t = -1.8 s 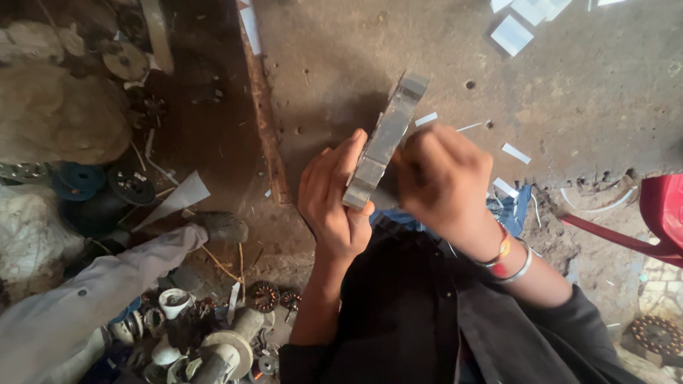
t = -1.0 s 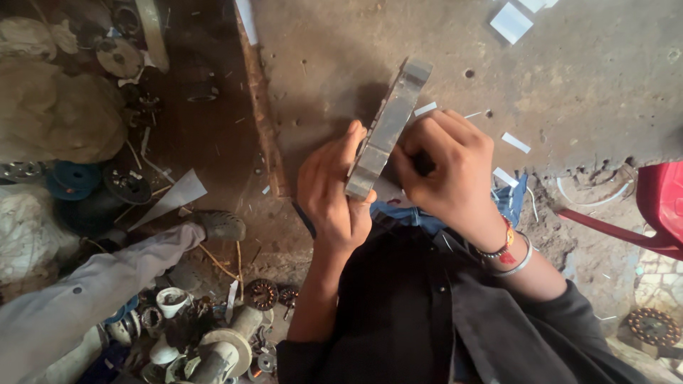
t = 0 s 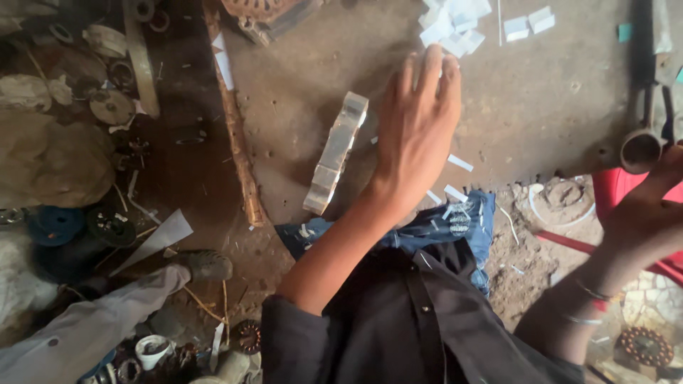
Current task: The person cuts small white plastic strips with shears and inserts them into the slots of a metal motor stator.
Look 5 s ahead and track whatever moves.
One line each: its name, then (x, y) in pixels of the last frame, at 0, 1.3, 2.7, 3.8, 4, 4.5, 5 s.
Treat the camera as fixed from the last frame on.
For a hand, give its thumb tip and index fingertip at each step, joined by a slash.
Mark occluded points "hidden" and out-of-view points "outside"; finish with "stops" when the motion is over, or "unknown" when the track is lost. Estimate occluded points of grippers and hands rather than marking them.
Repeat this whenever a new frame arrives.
large metal shears: (660, 75) (490, 234) (490, 221) (494, 221) (481, 221) stops
small white plastic strip: hidden (461, 118) (489, 144) (456, 111) (453, 121) (459, 133) (477, 148)
left hand: (443, 98)/(447, 57) (444, 118)/(458, 97) (477, 142)/(488, 128) (453, 117)/(456, 96) (445, 119)/(452, 100) (450, 134)/(458, 114) (465, 150)/(469, 135)
right hand: (657, 161)/(664, 152) (502, 282)/(454, 256) (482, 270)/(470, 261) (490, 272)/(461, 241) (495, 272)/(452, 245) (484, 272)/(453, 252) (487, 272)/(457, 251)

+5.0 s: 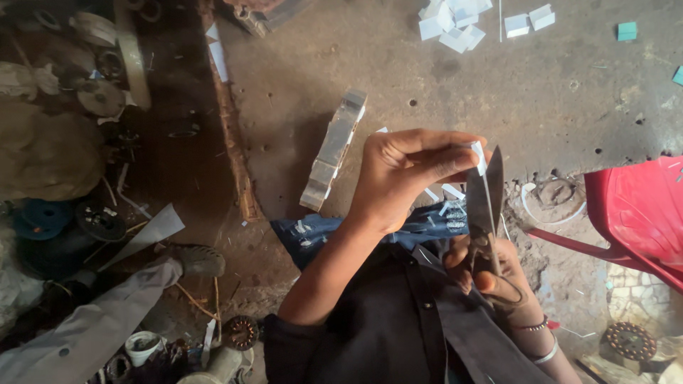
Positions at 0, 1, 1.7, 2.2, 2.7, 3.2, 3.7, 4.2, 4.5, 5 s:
large metal shears: (483, 237) (480, 220) (629, 147) (606, 145) stops
small white plastic strip: (478, 157) (468, 139) (447, 162) (468, 199) (443, 217) (404, 217) hidden hidden hidden hidden
left hand: (466, 159)/(470, 143) (460, 145)/(466, 125) (431, 166)/(431, 160) (457, 208)/(466, 212) (433, 217)/(440, 209) (400, 224)/(399, 213) (295, 116)/(301, 103) (337, 133)/(334, 116) (330, 126)/(336, 118) (328, 131)/(338, 123)
right hand: (485, 284)/(454, 260) (461, 265)/(464, 258) (610, 214)/(641, 184) (528, 184)/(524, 175) (456, 221)/(451, 214) (411, 227)/(413, 209) (369, 141)/(359, 138) (373, 141)/(365, 143) (367, 143)/(375, 143) (381, 133)/(382, 135)

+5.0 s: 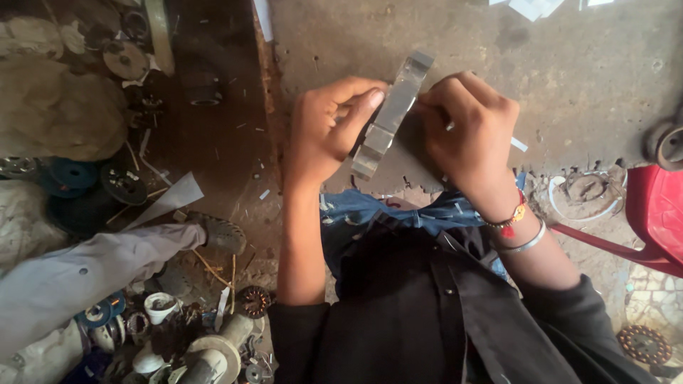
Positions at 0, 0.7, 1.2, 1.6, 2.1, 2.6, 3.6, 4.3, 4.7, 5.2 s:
metal motor stator: (393, 114) (390, 118) (392, 121) (391, 119) (408, 113) (434, 142) (367, 111) (388, 110) stops
large metal shears: (672, 139) (672, 139) (672, 139) (672, 139) (672, 139) (672, 139) (672, 139) (672, 139) outside outside
small white plastic strip: outside outside outside outside outside outside outside outside outside (553, 108)
left hand: (377, 96)/(386, 89) (377, 96)/(380, 85) (375, 97)/(379, 85) (371, 92)/(375, 80) (363, 167)/(367, 120) (343, 152)/(351, 98) (333, 103)/(357, 76) (488, 218)/(494, 202) (577, 21)/outside (578, 105)/(573, 84)
right hand: (429, 103)/(431, 104) (416, 106)/(429, 109) (417, 112)/(426, 110) (425, 105)/(425, 108) (432, 117)/(462, 53) (463, 108)/(489, 93) (402, 100)/(412, 40) outside outside (613, 193)/(668, 162)

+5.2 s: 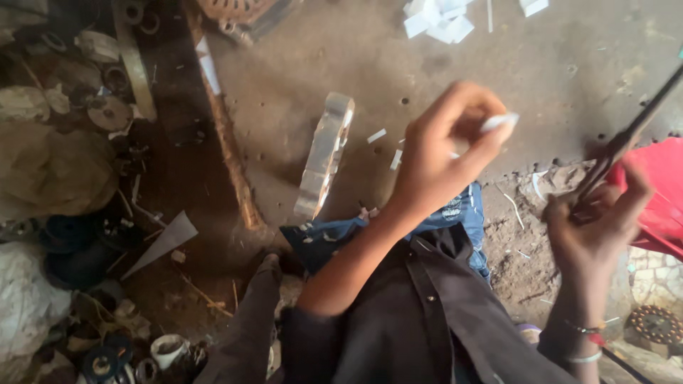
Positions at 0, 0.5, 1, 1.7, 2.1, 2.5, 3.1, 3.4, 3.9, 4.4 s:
large metal shears: (619, 146) (484, 236) (483, 237) (483, 232) (514, 230) (485, 229) (485, 232) (488, 229) (648, 154) (622, 137)
small white plastic strip: (498, 123) (468, 127) (467, 149) (469, 146) (450, 119) (459, 133) (464, 143) (472, 148) (451, 135) (468, 198)
left hand: (501, 128)/(494, 109) (452, 129)/(460, 112) (453, 154)/(460, 134) (461, 149)/(470, 131) (454, 129)/(451, 110) (441, 133)/(460, 120) (452, 150)/(460, 136) (459, 156)/(466, 142) (447, 144)/(457, 126) (463, 211)/(467, 213)
right hand: (558, 199)/(600, 166) (506, 290)/(467, 272) (486, 285)/(468, 273) (471, 276)/(474, 268) (515, 290)/(487, 260) (501, 283)/(466, 263) (500, 282)/(472, 268) (502, 279)/(475, 265) (579, 211)/(610, 190) (499, 199)/(497, 188)

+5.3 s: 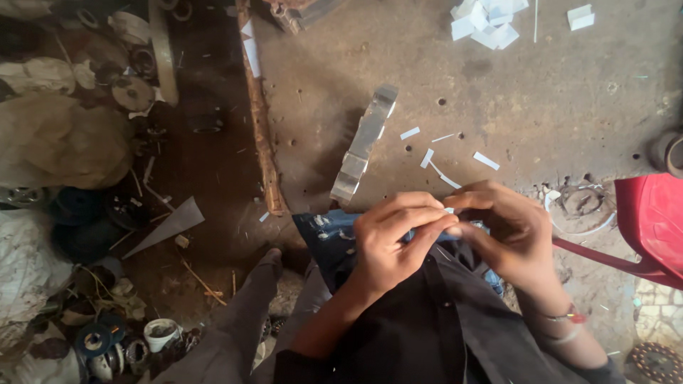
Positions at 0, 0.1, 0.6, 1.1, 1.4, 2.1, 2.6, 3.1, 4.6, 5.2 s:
large metal shears: (672, 147) (672, 147) (672, 147) (672, 147) (672, 147) (672, 147) (672, 147) (672, 147) (576, 227) (507, 242)
small white plastic strip: (449, 211) (438, 202) (374, 149) (370, 156) (369, 152) hidden hidden hidden hidden hidden
small white plastic strip: hidden hidden hidden hidden hidden hidden hidden hidden (492, 125) (492, 152)
left hand: (450, 216)/(444, 204) (437, 223)/(428, 208) (286, 154)/(313, 129) (298, 151)/(331, 126) (305, 150)/(333, 119) (307, 153)/(333, 122) (306, 159)/(340, 131) (282, 178)/(298, 150) (480, 122)/(493, 112) (473, 151)/(492, 134)
right hand: (457, 226)/(457, 207) (445, 213)/(449, 195) (385, 152)/(383, 149) (382, 151)/(377, 150) (378, 151)/(393, 145) (378, 145)/(395, 143) (376, 146)/(391, 146) (398, 159)/(411, 157) (573, 279)/(543, 236) (521, 292)/(476, 243)

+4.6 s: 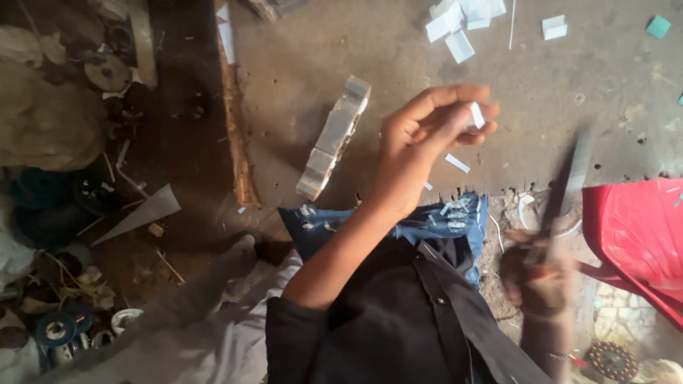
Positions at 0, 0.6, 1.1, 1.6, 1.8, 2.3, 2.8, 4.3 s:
large metal shears: (550, 224) (484, 235) (489, 235) (506, 241) (507, 241) (496, 241) (499, 242) outside
small white plastic strip: (476, 115) (474, 142) (488, 153) (499, 140) (480, 120) (492, 146) (496, 160) (455, 182)
left hand: (465, 111)/(478, 103) (456, 140)/(475, 124) (474, 155)/(483, 145) (486, 136)/(488, 121) (477, 130)/(476, 113) (478, 146)/(493, 130) (486, 162)/(495, 146) (440, 174)/(445, 162)
right hand: (544, 275)/(517, 232) (493, 285)/(453, 236) (498, 287)/(458, 236) (492, 287)/(473, 231) (495, 288)/(472, 232) (498, 290)/(461, 239) (504, 296)/(466, 244) (474, 169)/(484, 182)

